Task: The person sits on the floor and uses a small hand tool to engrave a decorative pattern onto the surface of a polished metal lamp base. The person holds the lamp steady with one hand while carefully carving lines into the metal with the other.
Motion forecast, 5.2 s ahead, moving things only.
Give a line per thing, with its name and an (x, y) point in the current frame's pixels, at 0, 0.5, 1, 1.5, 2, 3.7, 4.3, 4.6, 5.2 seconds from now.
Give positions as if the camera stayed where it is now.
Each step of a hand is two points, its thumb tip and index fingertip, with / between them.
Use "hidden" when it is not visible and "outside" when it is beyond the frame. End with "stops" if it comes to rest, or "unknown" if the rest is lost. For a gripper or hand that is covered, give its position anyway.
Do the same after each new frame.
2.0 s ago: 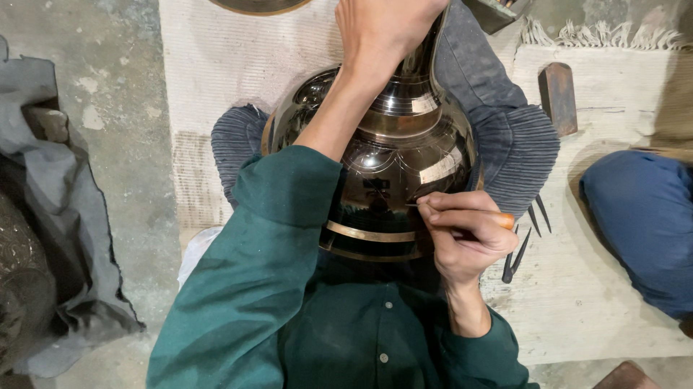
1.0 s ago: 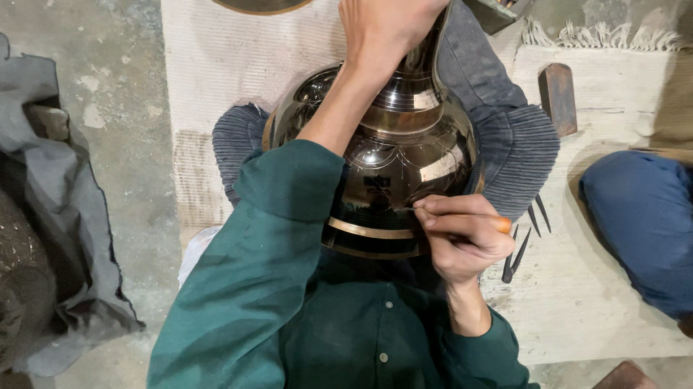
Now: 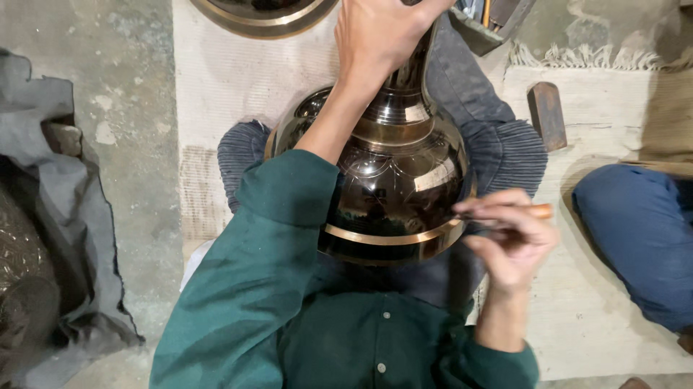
orange-handled engraving tool: (504, 214) (499, 231) (495, 247) (431, 167) (426, 163) (441, 177) (448, 188) (452, 198) (456, 204)
left hand: outside/(405, 11) (452, 7)/outside (454, 14)/outside (449, 11)/outside (451, 7)/(440, 1) unknown
right hand: (460, 229)/(478, 214) (461, 226)/(469, 198) (446, 260)/(460, 221) (399, 190)/(398, 149) (393, 185)/(391, 180) (400, 192)/(412, 202) (405, 199)/(419, 209) (408, 205)/(422, 217) (410, 208)/(425, 221)

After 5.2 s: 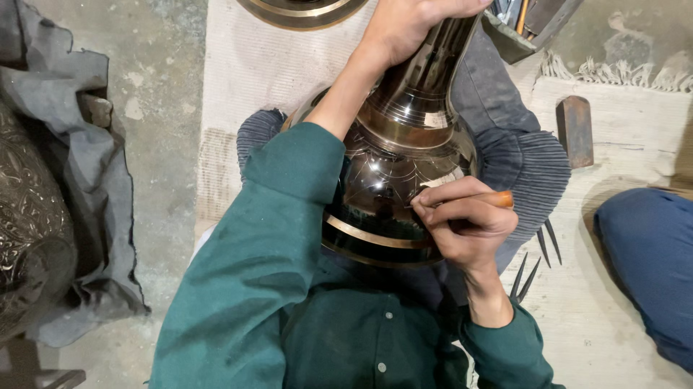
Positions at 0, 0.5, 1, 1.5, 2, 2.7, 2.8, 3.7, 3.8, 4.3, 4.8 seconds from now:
orange-handled engraving tool: (463, 203) (463, 213) (466, 220) (466, 227) (501, 231) (436, 299) (437, 296) (468, 176) stops
left hand: (468, 6)/outside (463, 5)/(470, 4) (462, 4)/(467, 5) (469, 4)/(464, 5) (486, 3)/outside (462, 35)/outside (465, 42)/outside (472, 22)/outside (473, 22)/outside (474, 20)/outside (472, 17)/outside
right hand: (416, 203)/(429, 218) (420, 213)/(431, 228) (424, 220)/(432, 233) (431, 231)/(434, 239) (464, 234)/(468, 240) (434, 257)/(424, 253) (430, 259)/(421, 258) (434, 172)/(444, 163) (434, 172)/(442, 166) (434, 172)/(442, 175) (433, 175)/(441, 180)

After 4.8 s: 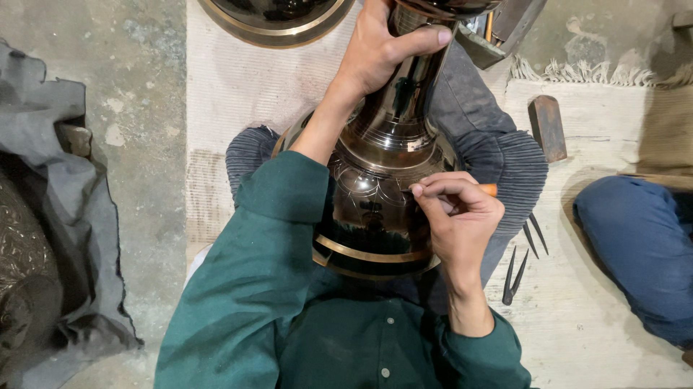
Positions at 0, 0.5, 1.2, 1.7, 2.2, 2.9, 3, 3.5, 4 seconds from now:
orange-handled engraving tool: (450, 190) (451, 195) (452, 205) (452, 209) (452, 215) (448, 226) (448, 227) (445, 236) (445, 241)
left hand: (438, 38)/outside (439, 34)/outside (436, 28)/(426, 7) (438, 25)/(426, 14) (439, 23)/(429, 14) (439, 23)/(426, 21) (438, 24)/(426, 22) (439, 21)/(427, 21) (440, 19)/outside
right hand: (416, 187)/(424, 192) (416, 193)/(424, 199) (416, 201)/(425, 209) (414, 205)/(423, 213) (414, 207)/(423, 216) (412, 218)/(420, 230) (411, 220)/(421, 232) (409, 229)/(419, 243) (411, 234)/(421, 247)

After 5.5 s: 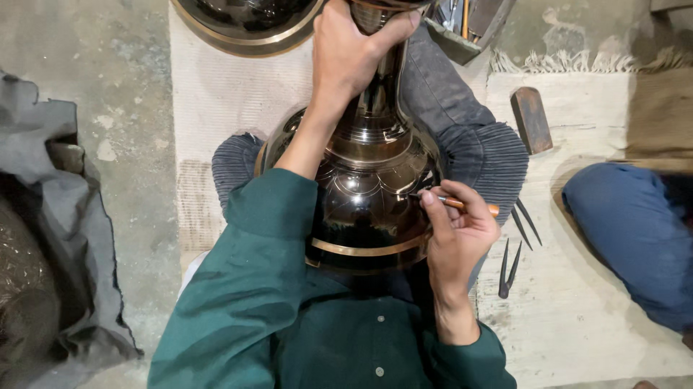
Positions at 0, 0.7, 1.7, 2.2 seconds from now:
orange-handled engraving tool: (455, 203) (455, 209) (451, 214) (450, 217)
left hand: (411, 19)/(390, 5) (410, 29)/(388, 24) (407, 27)/(389, 32) (408, 27)/(392, 32)
right hand: (427, 196)/(443, 181) (422, 197)/(430, 198) (418, 203)/(425, 211) (417, 206)/(425, 215)

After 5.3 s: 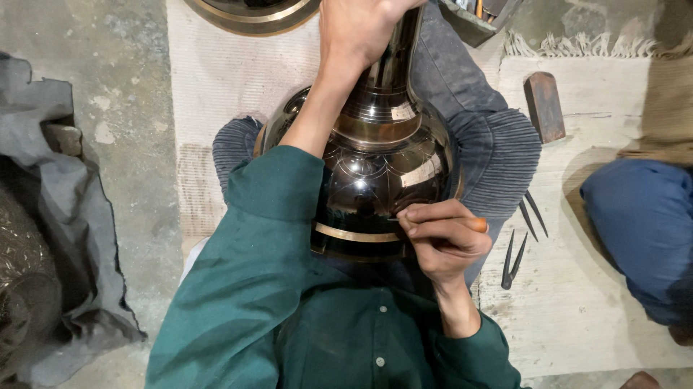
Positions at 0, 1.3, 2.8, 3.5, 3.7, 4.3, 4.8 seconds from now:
dark polished metal lamp base with brass bands: (375, 133) (380, 105) (373, 122) (380, 105) stops
orange-handled engraving tool: (441, 221) (472, 244) (424, 143) (546, 32) outside outside outside
small grey metal toolbox with tools: (478, 13) (478, 13) (478, 13) (478, 13) outside outside outside
right hand: (401, 216)/(411, 229) (441, 239)/(447, 215) (390, 166)/(389, 124) (503, 27)/(510, 18) (472, 21)/(489, 2) outside outside

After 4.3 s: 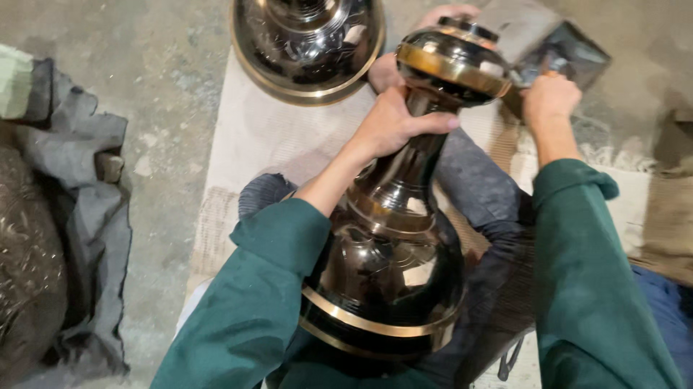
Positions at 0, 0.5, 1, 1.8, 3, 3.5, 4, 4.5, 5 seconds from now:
dark polished metal lamp base with brass bands: (397, 203) (397, 205) (396, 212) (392, 219) stops
orange-handled engraving tool: (547, 69) (562, 117) (455, 256) (446, 256) (456, 263) (459, 268) (466, 277) (469, 284) (472, 289)
small grey metal toolbox with tools: (561, 65) (559, 121) stops
left hand: (449, 123)/(446, 105) (454, 122)/(450, 100) (455, 127)/(451, 103) (459, 136)/(451, 107) (460, 135)/(443, 123) (460, 134)/(445, 129) (459, 133)/(444, 129) (461, 131)/(442, 127) (459, 129)/(441, 123)
right hand: (521, 90)/(542, 90) (537, 111)/(545, 95) (423, 272)/(425, 245) (415, 269)/(421, 267) (422, 273)/(443, 286) (423, 278)/(445, 293) (427, 285)/(449, 300) (430, 291)/(451, 305) (431, 292)/(450, 308)

